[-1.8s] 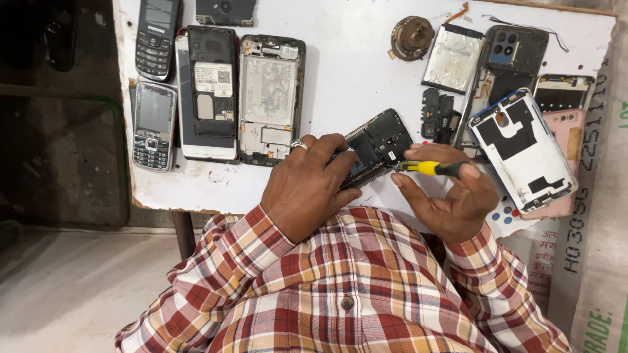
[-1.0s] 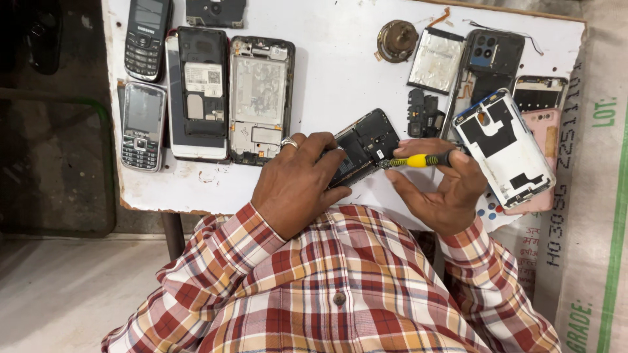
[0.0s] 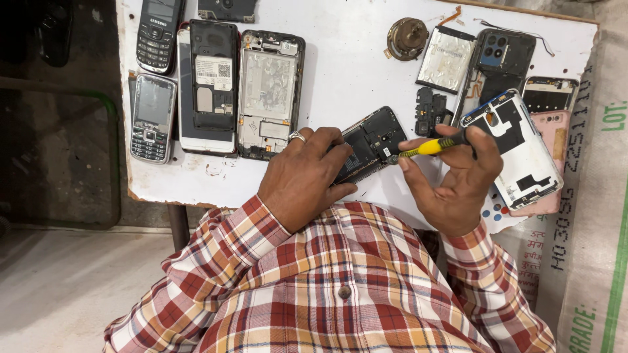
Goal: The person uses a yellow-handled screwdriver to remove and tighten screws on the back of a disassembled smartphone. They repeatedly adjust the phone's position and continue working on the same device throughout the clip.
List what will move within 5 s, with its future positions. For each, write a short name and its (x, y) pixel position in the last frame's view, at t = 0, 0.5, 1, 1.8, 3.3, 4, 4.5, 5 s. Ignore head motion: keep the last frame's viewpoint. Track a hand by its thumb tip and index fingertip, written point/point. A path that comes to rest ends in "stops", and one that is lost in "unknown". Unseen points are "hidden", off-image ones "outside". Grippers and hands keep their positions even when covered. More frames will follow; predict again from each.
yellow-handled screwdriver: (432, 147) (430, 153) (451, 147) (439, 148) (430, 153) (438, 150) (437, 150) (428, 151)
right hand: (404, 163)/(470, 125) (398, 166)/(468, 135) (419, 157)/(496, 130) (411, 161)/(479, 129) (405, 162)/(473, 137) (410, 160)/(480, 137) (410, 159)/(481, 136) (409, 165)/(466, 134)

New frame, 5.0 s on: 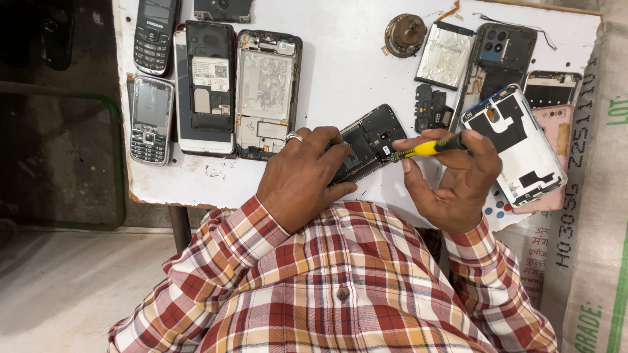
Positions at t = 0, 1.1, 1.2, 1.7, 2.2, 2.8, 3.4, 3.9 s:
yellow-handled screwdriver: (427, 149) (454, 137) (450, 140) (482, 126) (481, 125) (477, 124) (458, 137) (458, 138)
left hand: (351, 192)/(345, 151) (388, 178)/(376, 168) (389, 180)/(378, 169) (366, 178)/(355, 152) (366, 182)/(353, 152) stops
right hand: (409, 163)/(465, 132) (420, 153)/(509, 116) (419, 154)/(506, 119) (446, 133)/(535, 116) (446, 131)/(534, 112) (445, 133)/(529, 109) (426, 140)/(499, 125) (423, 141)/(504, 121)

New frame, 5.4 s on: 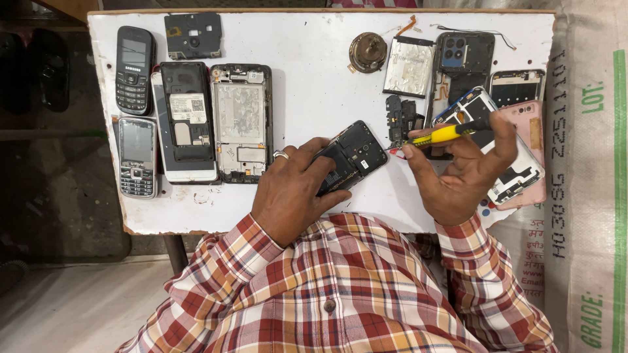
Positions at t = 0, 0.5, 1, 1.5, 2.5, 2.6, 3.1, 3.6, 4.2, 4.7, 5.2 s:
yellow-handled screwdriver: (444, 134) (434, 137) (413, 150) (411, 144) (413, 146) (415, 145) (420, 138) (421, 135) (420, 134) (422, 141) (419, 140)
right hand: (409, 146)/(486, 118) (404, 149)/(477, 119) (394, 155)/(435, 143) (395, 156)/(436, 129) (395, 157)/(439, 133) (386, 157)/(443, 130) (389, 152)/(454, 119) (391, 152)/(459, 118) (395, 150)/(457, 117) (395, 150)/(464, 125) (393, 153)/(456, 123)

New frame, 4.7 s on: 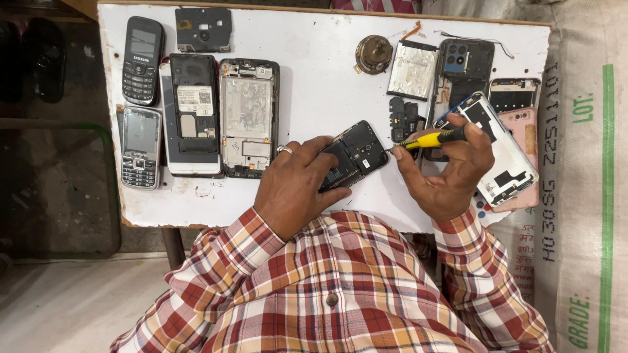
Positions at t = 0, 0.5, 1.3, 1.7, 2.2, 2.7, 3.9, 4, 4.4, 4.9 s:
yellow-handled screwdriver: (429, 140) (427, 139) (428, 138) (432, 134) (449, 132) (429, 140) (465, 135) (459, 132) (426, 134) (420, 137)
left hand: (343, 194)/(330, 164) (343, 196)/(330, 166) (343, 195)/(330, 166) (344, 196)/(331, 166) (349, 193)/(336, 165) (357, 186)/(354, 177) (347, 183)/(341, 163) stops
right hand: (401, 150)/(472, 125) (399, 152)/(465, 122) (401, 153)/(469, 125) (401, 150)/(471, 113) (412, 151)/(496, 112) (393, 162)/(472, 116) (429, 145)/(512, 120) (428, 142)/(506, 118) (402, 151)/(469, 118) (396, 149)/(459, 116)

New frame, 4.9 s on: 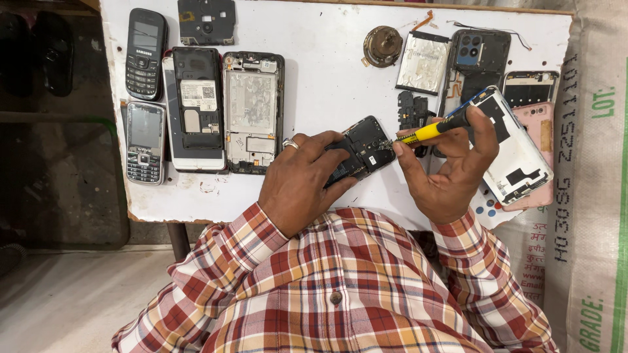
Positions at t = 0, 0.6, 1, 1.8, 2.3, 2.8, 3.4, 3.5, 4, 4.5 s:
yellow-handled screwdriver: (428, 132) (415, 140) (409, 136) (409, 134) (407, 136) (410, 137) (409, 138) (412, 135) stops
left hand: (350, 183)/(342, 158) (350, 184)/(340, 158) (350, 185)/(341, 158) (348, 191)/(339, 157) stops
right hand: (402, 145)/(469, 112) (389, 147)/(452, 120) (392, 149)/(435, 118) (387, 149)/(435, 108) (383, 152)/(437, 118) (390, 145)/(443, 113) (390, 151)/(445, 120) (391, 148)/(444, 108) (392, 149)/(454, 115) (392, 148)/(458, 112)

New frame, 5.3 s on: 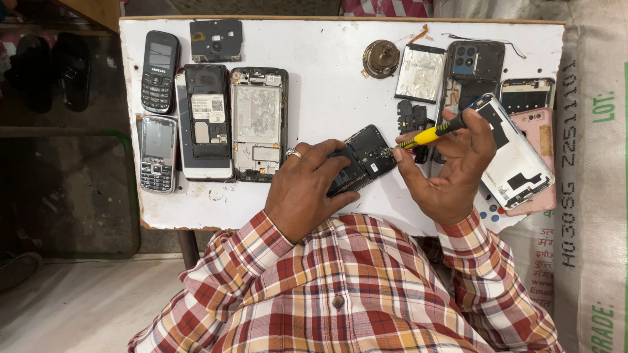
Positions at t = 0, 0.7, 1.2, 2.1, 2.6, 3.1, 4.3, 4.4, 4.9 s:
yellow-handled screwdriver: (427, 136) (414, 145) (413, 146) (419, 156) (414, 149) (441, 147) (422, 147) (421, 148) (415, 152)
left hand: (352, 199)/(344, 164) (351, 200)/(345, 164) (351, 199)/(344, 165) (101, 252)/(37, 221) (327, 221)/(311, 186) (327, 97)/(308, 62) (363, 207)/(357, 150) (362, 209)/(354, 147) (359, 212)/(352, 152)
right hand: (401, 151)/(465, 113) (394, 159)/(449, 122) (391, 157)/(444, 128) (397, 165)/(455, 139) (396, 162)/(442, 129) (419, 162)/(480, 131) (397, 160)/(458, 127) (395, 159)/(460, 130) (393, 159)/(449, 132)

